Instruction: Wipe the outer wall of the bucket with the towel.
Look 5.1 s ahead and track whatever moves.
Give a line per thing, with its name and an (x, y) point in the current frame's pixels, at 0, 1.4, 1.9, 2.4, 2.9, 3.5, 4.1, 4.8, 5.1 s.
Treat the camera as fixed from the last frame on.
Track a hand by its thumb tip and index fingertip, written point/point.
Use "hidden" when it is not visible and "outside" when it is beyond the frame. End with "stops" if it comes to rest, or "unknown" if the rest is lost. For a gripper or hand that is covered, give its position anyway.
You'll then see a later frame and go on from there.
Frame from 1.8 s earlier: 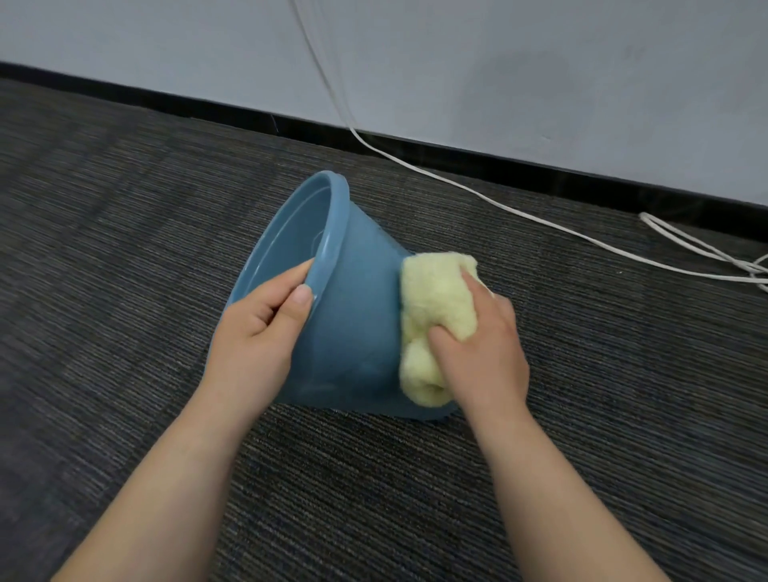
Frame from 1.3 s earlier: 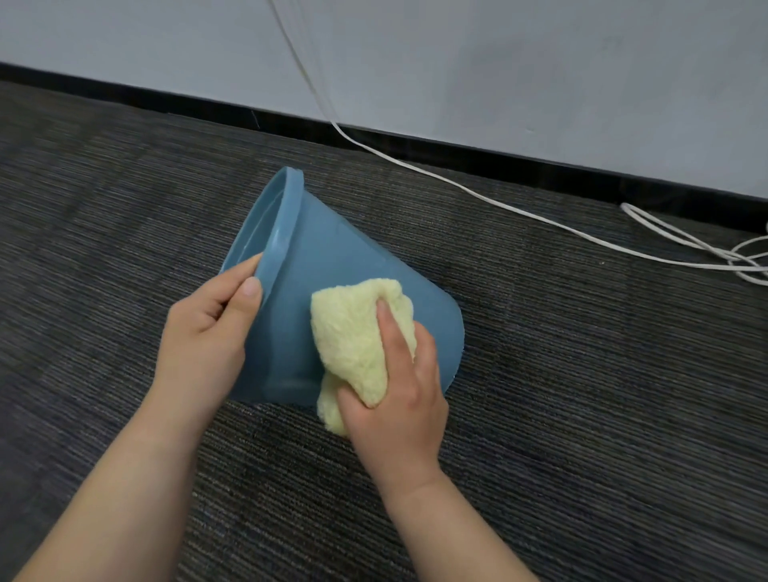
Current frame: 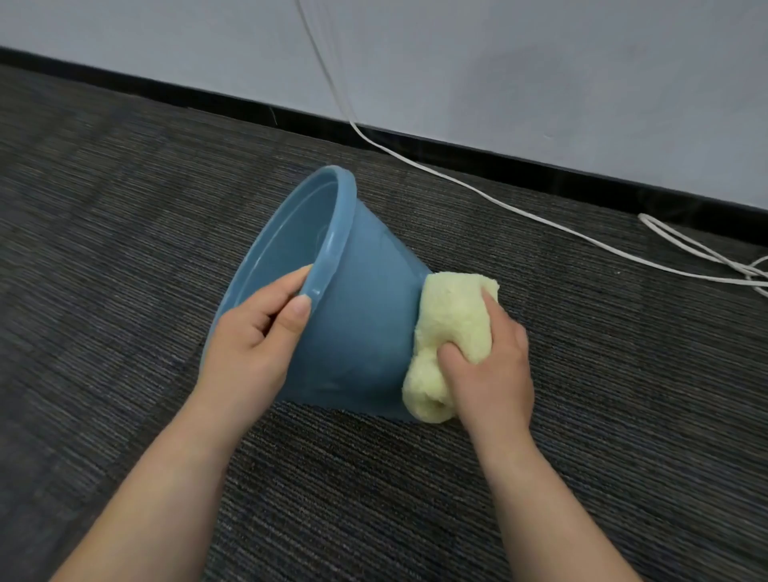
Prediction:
blue plastic bucket: (336, 306) (319, 335) (328, 342) (337, 341) (358, 346) (332, 343) (319, 351) (305, 343) (313, 345)
pale yellow towel: (449, 338) (361, 375) (404, 371) (397, 369) (467, 378) (429, 367) (442, 385) (354, 356) (385, 339)
left hand: (314, 297)/(330, 270) (327, 297)/(355, 316) (311, 308)/(349, 321) (317, 299)/(361, 307) (317, 299)/(364, 306) (316, 321)/(351, 328) (263, 283)/(292, 269) (298, 288)/(339, 282) (310, 288)/(339, 295)
right hand: (440, 342)/(479, 282) (335, 424)/(363, 304) (401, 393)/(423, 304) (357, 401)/(414, 303) (449, 387)/(493, 333) (418, 377)/(457, 308) (427, 397)/(464, 332) (336, 425)/(350, 312) (349, 382)/(387, 279)

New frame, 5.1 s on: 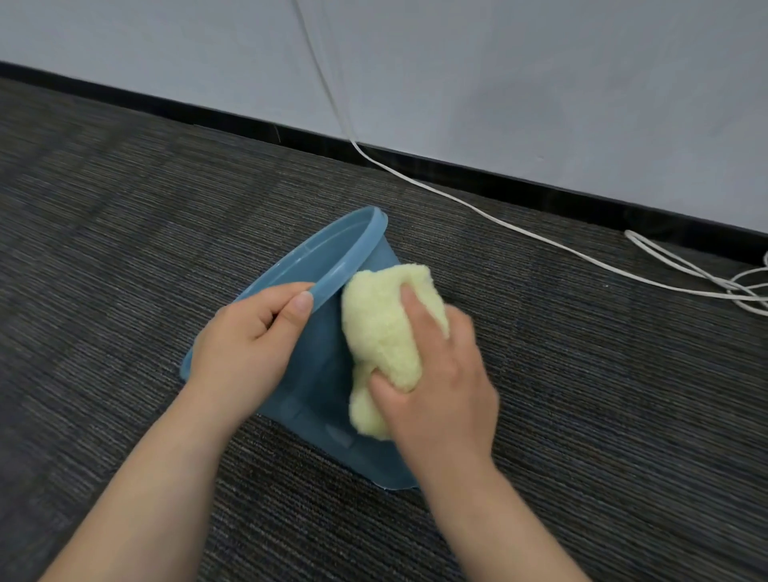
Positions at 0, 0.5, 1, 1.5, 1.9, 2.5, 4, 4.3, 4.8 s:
blue plastic bucket: (322, 342) (328, 339) (323, 364) (336, 365) (331, 361) (319, 366) (334, 325) (333, 323) (328, 314)
pale yellow towel: (386, 340) (342, 384) (438, 386) (447, 378) (404, 334) (414, 374) (445, 384) (401, 362) (397, 314)
left hand: (319, 290)/(346, 296) (313, 273)/(312, 295) (285, 281)/(309, 302) (308, 302)/(329, 321) (331, 309)/(353, 318) (273, 290)/(300, 307) (258, 254)/(284, 273) (267, 282)/(295, 309) (320, 274)/(337, 312)
right hand: (353, 380)/(389, 284) (318, 447)/(346, 340) (440, 382)/(467, 335) (449, 362)/(469, 323) (405, 327)/(435, 269) (413, 372)/(442, 318) (434, 389)/(466, 335) (384, 376)/(418, 305) (372, 323)/(405, 246)

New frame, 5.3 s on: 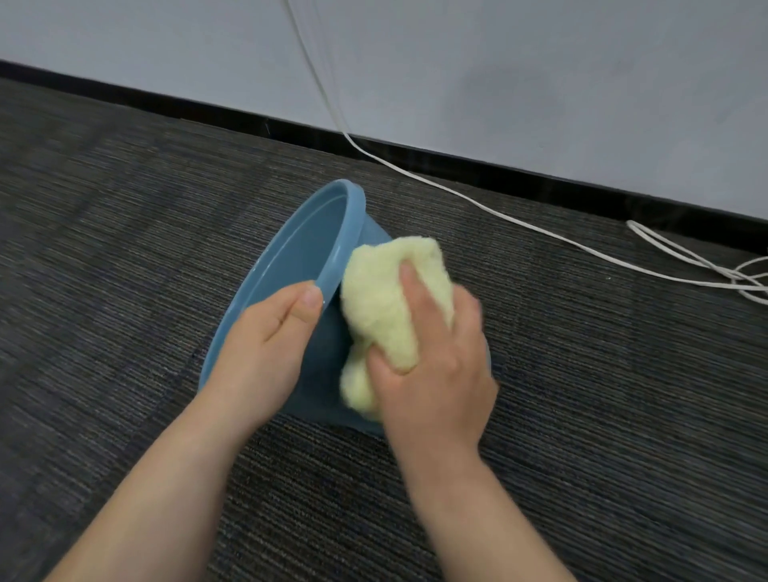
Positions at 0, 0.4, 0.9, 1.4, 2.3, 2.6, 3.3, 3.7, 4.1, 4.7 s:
blue plastic bucket: (326, 314) (340, 322) (348, 322) (353, 307) (353, 338) (365, 337) (324, 359) (323, 381) (340, 388) (351, 382)
pale yellow towel: (389, 314) (443, 328) (483, 361) (384, 365) (423, 311) (459, 295) (442, 372) (412, 354) (455, 368) (486, 384)
left hand: (321, 282)/(310, 331) (262, 278)/(295, 314) (275, 271)/(300, 311) (306, 272)/(304, 318) (334, 323)/(370, 337) (351, 324)/(380, 353) (292, 269)/(315, 286) (297, 297)/(308, 323) (339, 321)/(328, 362) (368, 310)/(346, 356)
right hand: (357, 343)/(385, 264) (433, 330)/(462, 273) (482, 367)/(514, 325) (355, 393)/(385, 313) (400, 347)/(406, 271) (442, 297)/(458, 226) (431, 396)/(444, 320) (401, 355)/(424, 288) (453, 349)/(472, 301) (488, 377)/(501, 330)

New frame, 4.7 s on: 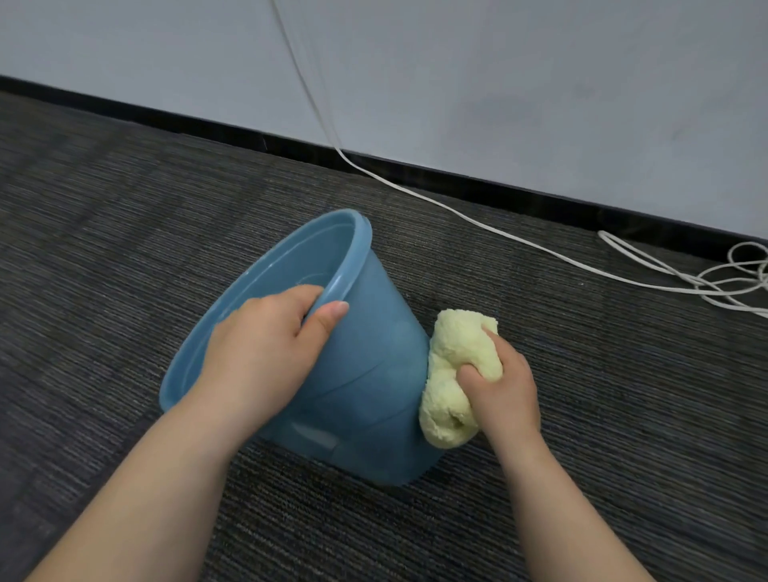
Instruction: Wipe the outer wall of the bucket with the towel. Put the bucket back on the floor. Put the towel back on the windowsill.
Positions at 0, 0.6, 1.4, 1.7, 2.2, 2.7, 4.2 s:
blue plastic bucket: (326, 354) (339, 287) (377, 284) (377, 284) (377, 284) hidden hidden
pale yellow towel: (457, 372) (511, 340) (678, 264) hidden hidden hidden hidden
left hand: (342, 294)/(323, 334) (419, 320)/(410, 298) (554, 294)/(558, 329) unknown
right hand: (459, 364)/(472, 323) (519, 340)/(533, 307) (690, 260)/(747, 218) unknown

